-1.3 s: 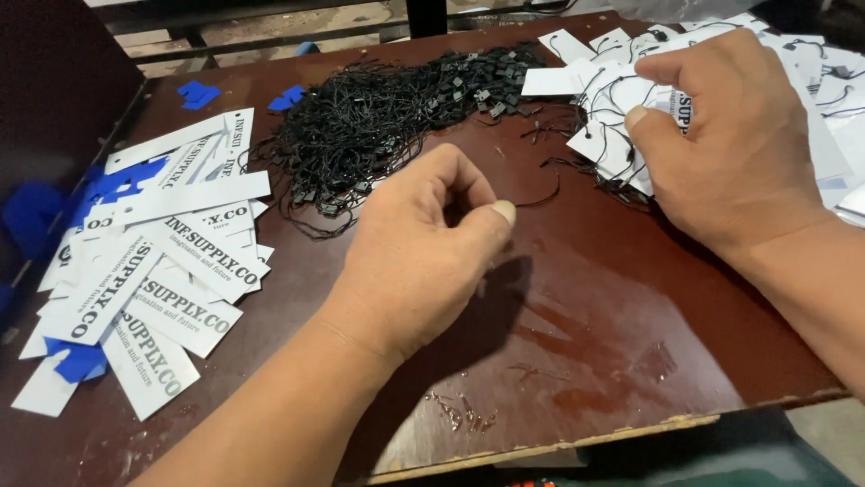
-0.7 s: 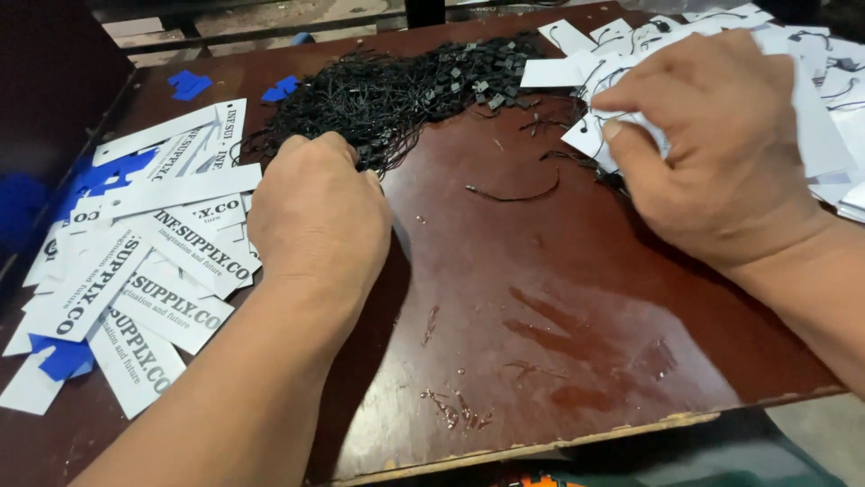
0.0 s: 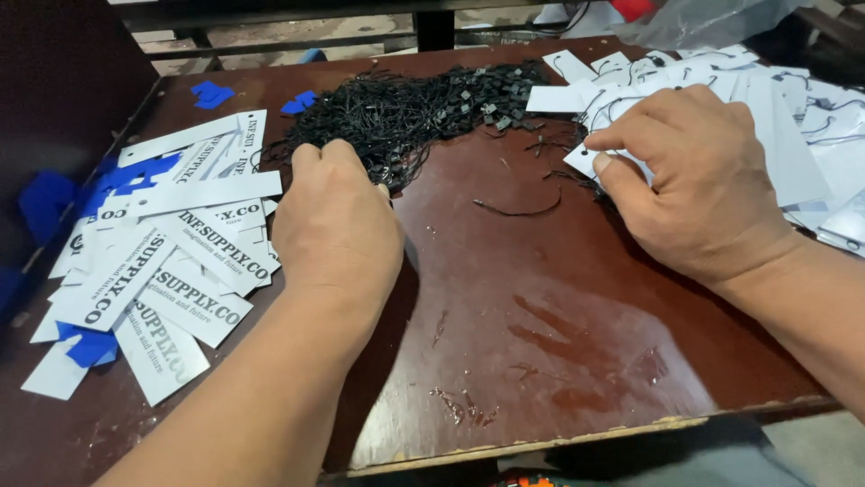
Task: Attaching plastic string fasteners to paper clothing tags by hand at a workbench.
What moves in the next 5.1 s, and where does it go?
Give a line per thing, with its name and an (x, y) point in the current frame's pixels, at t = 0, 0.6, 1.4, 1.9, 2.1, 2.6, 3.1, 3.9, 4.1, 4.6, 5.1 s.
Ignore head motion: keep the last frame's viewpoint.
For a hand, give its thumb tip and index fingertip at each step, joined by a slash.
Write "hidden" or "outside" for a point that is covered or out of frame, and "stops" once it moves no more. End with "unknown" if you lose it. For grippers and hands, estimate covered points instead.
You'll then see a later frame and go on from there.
black string fastener: hidden hidden hidden hidden hidden hidden hidden (404, 171) (416, 175) (437, 165) (443, 177)
left hand: (372, 189)/(353, 189) (371, 183)/(355, 187) (382, 188)/(365, 193) (363, 177)/(385, 175) (356, 178)/(380, 176) (352, 173)/(367, 171) (354, 168)/(369, 168) (395, 181)/(396, 142) (439, 199)/(427, 177) (416, 201)/(425, 193) (400, 196)/(399, 203)
right hand: (610, 158)/(596, 153) (611, 157)/(599, 156) (452, 178)/(437, 162) (446, 194)/(439, 175) (447, 194)/(441, 177) (448, 196)/(441, 181) (444, 194)/(432, 174) (415, 169)/(420, 184) (434, 167)/(425, 181) (464, 142)/(456, 151) (473, 156)/(450, 148)

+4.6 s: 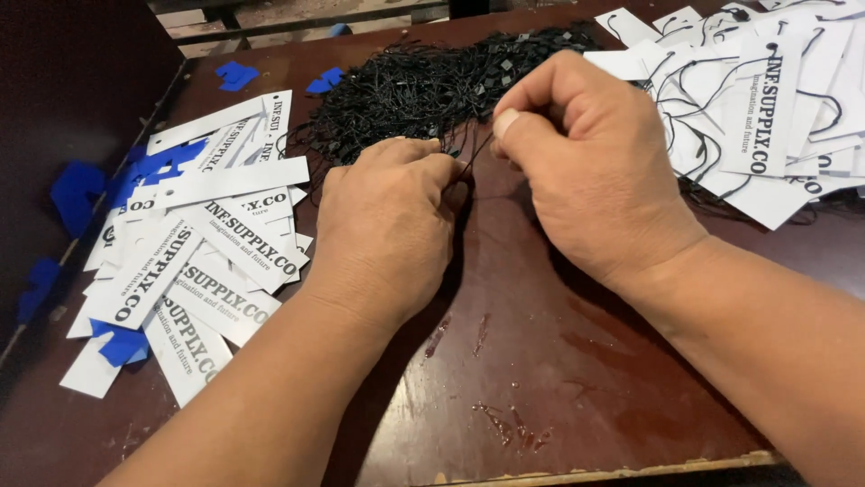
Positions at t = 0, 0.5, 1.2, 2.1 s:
black string fastener: (478, 150) (485, 164) (499, 123) (476, 151)
left hand: (453, 191)/(463, 181) (436, 186)/(434, 193) (457, 147)/(454, 170) (460, 152)/(459, 166)
right hand: (512, 125)/(503, 135) (522, 140)/(496, 132) (543, 91)/(526, 91) (487, 157)/(482, 172)

